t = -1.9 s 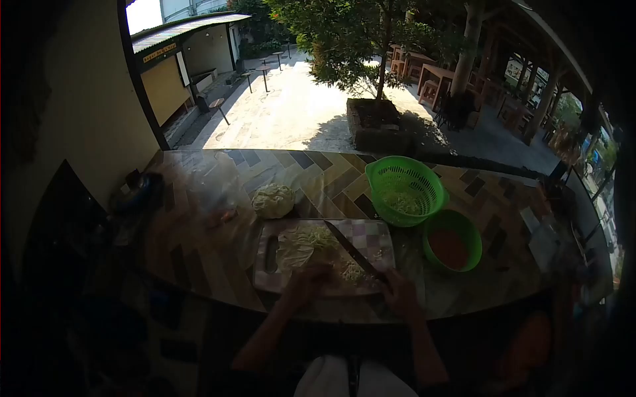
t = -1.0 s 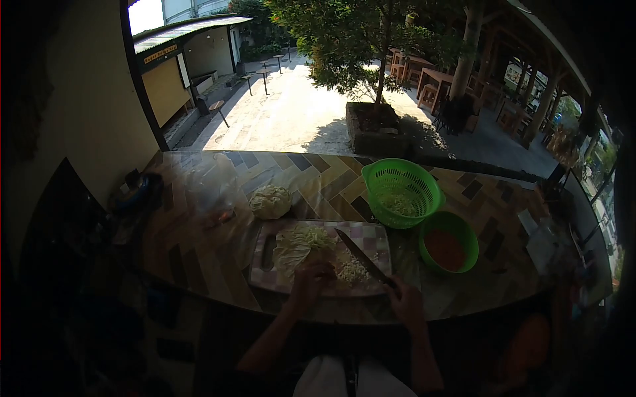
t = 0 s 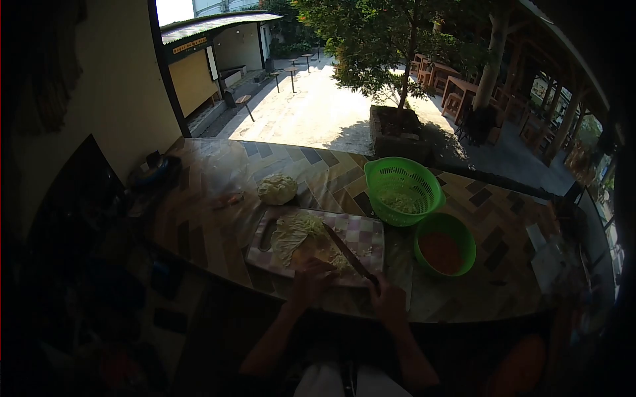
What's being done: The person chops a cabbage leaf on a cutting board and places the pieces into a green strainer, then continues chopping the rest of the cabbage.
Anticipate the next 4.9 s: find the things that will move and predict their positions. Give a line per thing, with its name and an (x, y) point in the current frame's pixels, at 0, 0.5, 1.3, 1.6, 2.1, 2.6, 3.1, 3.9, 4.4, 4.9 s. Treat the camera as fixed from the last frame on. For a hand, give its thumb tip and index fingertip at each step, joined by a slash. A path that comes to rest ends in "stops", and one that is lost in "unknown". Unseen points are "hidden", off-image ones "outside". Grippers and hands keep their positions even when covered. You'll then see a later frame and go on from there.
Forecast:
kitchen knife with black handle: (352, 258) (345, 257) (347, 256) (358, 250) (336, 254) (327, 262) (331, 263) (334, 255) (330, 261) (330, 262)
bunch of cabbage leaf strips: (331, 267) (341, 260) (342, 259) (334, 262) (311, 257) (314, 256) (315, 257) (314, 255) stops
left hand: (333, 274)/(333, 270) (349, 278)/(351, 273) (348, 275)/(350, 271) (335, 266)/(338, 262) (308, 264)/(310, 260) (319, 267)/(322, 260) (317, 270)/(319, 264) (317, 268)/(317, 263) (310, 258)/(313, 253) (309, 257)/(315, 254)
right hand: (369, 283)/(374, 279) (356, 285)/(364, 284) (355, 283)/(364, 284) (366, 276)/(372, 275) (352, 280)/(358, 277) (338, 284)/(347, 276) (342, 279)/(348, 274) (354, 273)/(361, 267) stops

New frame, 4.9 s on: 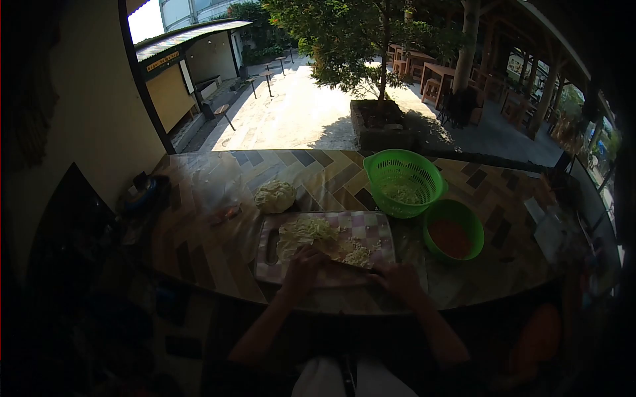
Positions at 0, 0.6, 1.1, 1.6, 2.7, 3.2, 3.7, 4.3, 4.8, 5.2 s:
kitchen knife with black handle: (343, 265) (353, 260) (343, 265) (350, 261) (371, 244) (377, 243) (370, 251) (359, 249) (383, 217) (420, 173)
bunch of cabbage leaf strips: (323, 257) (335, 262) (335, 267) (335, 264) hidden hidden hidden hidden hidden hidden
pile of chopped cabbage: (357, 256) (357, 256) (357, 256) (357, 256) (359, 251) (360, 252) (356, 253) (353, 252) (381, 216) (418, 167)
left hand: (321, 263)/(327, 259) (340, 274)/(339, 269) (339, 273)/(340, 268) (338, 273)/(337, 268) (352, 261)/(353, 252) (352, 247)/(354, 241) (347, 267)/(349, 250) (352, 257)/(357, 245) (376, 222)/(379, 209) (405, 173)/(406, 167)
right hand: (370, 277)/(375, 269) (372, 278)/(379, 274) (359, 286)/(366, 281) (371, 279)/(379, 273) (377, 269)/(383, 263) (386, 267)/(391, 263) (376, 276)/(378, 279) (366, 275)/(364, 281) (396, 240)/(392, 254) (427, 189)/(429, 196)

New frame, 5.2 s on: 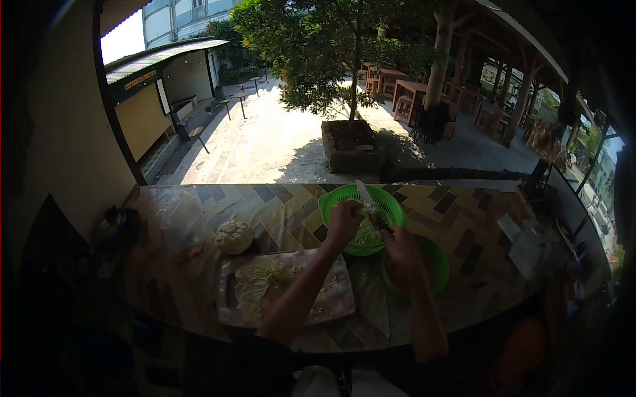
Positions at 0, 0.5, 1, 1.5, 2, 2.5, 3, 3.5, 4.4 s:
kitchen knife with black handle: (375, 213) (375, 212) (377, 214) (376, 212) (384, 210) (375, 211) (381, 223) (387, 227) (364, 227)
pile of chopped cabbage: (368, 212) (366, 221) (363, 232) stops
left hand: (360, 213)/(362, 206) (360, 220)/(362, 218) (359, 210)/(362, 195) (364, 216)/(365, 209) (372, 233)/(373, 227) (360, 217)/(360, 209) (386, 231)/(384, 227) (359, 212)/(358, 209) (343, 220)/(341, 210)
right hand: (383, 230)/(386, 235) (385, 232)/(390, 232) (388, 233)/(391, 233) (386, 233)/(390, 233) (390, 229)/(394, 231) (387, 239)/(394, 233) (395, 246)/(401, 237) (409, 253)/(415, 245) (384, 259)/(386, 261)

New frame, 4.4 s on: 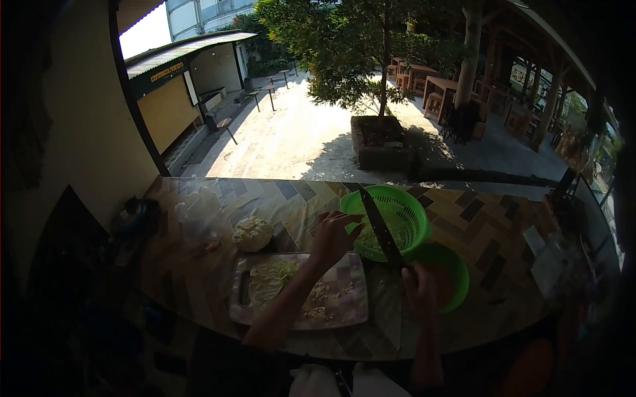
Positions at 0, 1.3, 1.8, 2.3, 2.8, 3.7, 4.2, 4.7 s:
kitchen knife with black handle: (385, 235) (344, 300) (339, 308) (368, 304) (371, 309) (349, 309) stops
left hand: (362, 226)/(361, 215) (296, 279)/(297, 269) (296, 285)/(299, 278) (298, 302)/(302, 292) (296, 299)/(302, 291) (301, 292)/(303, 290) (298, 295)/(302, 291) (305, 282)/(307, 282)
right hand: (402, 271)/(404, 273) (366, 321)/(376, 313) (367, 327)/(376, 320) (385, 326)/(395, 321) (390, 335)/(401, 328) (372, 336)/(382, 329) stops

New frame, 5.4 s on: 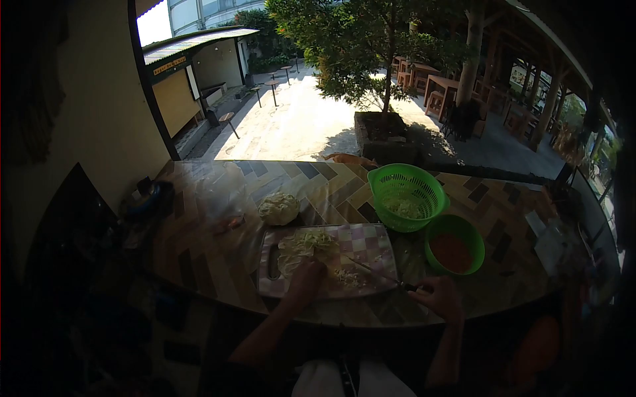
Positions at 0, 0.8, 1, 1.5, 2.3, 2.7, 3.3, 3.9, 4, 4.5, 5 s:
kitchen knife with black handle: (384, 276) (389, 281) (387, 279) (403, 288) (371, 282) (364, 284) (409, 226) (423, 199) stops
small heap of cabbage bits: (346, 276) (350, 273) (349, 273) (353, 272) (350, 273) (350, 271) (402, 213) (415, 193) (411, 200) (416, 205) (416, 205)
left hand: (323, 272)/(322, 270) (340, 286)/(342, 273) (343, 285)/(345, 271) (346, 286)/(347, 271) (342, 285)/(344, 278) (348, 283)/(349, 276) (396, 218)/(399, 212) (403, 195)/(403, 193) (401, 196)/(402, 192) (406, 192)/(412, 184) (403, 195)/(402, 190)
right hand: (410, 295)/(417, 288) (414, 300)/(421, 293) (415, 301)/(421, 294) (426, 306)/(432, 300) (393, 300)/(394, 309) (384, 302)/(384, 312) (429, 250)/(425, 267) (433, 217)/(438, 224) stops

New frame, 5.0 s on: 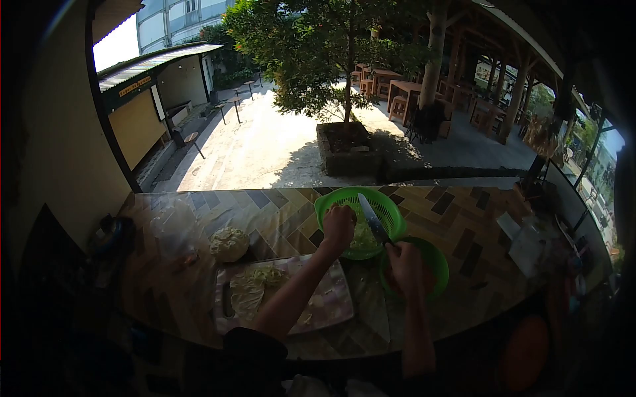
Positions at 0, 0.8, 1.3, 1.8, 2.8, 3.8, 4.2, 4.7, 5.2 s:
kitchen knife with black handle: (377, 226) (381, 219) (371, 228) (377, 238) (385, 235) (338, 304) (342, 300) (326, 280) (311, 288)
small cabbage leaf piece: (305, 318) (305, 318) (305, 318) (305, 318) (305, 318) (289, 313) (294, 314) (299, 315) (291, 312)
left hand: (353, 223)/(352, 217) (361, 227)/(363, 224) (377, 242)/(379, 230) (370, 223)/(370, 216) (353, 222)/(351, 216) (292, 316)/(294, 307) (297, 316)/(295, 307) (299, 319)/(302, 313) (299, 326)/(297, 318)
right hand: (388, 244)/(395, 254) (390, 239)/(396, 247) (383, 254)/(395, 244) (388, 262)/(401, 256) (399, 259)/(406, 264) (357, 326)/(365, 319) (358, 324)/(367, 318) (350, 299)/(353, 292) (346, 296)/(341, 287)

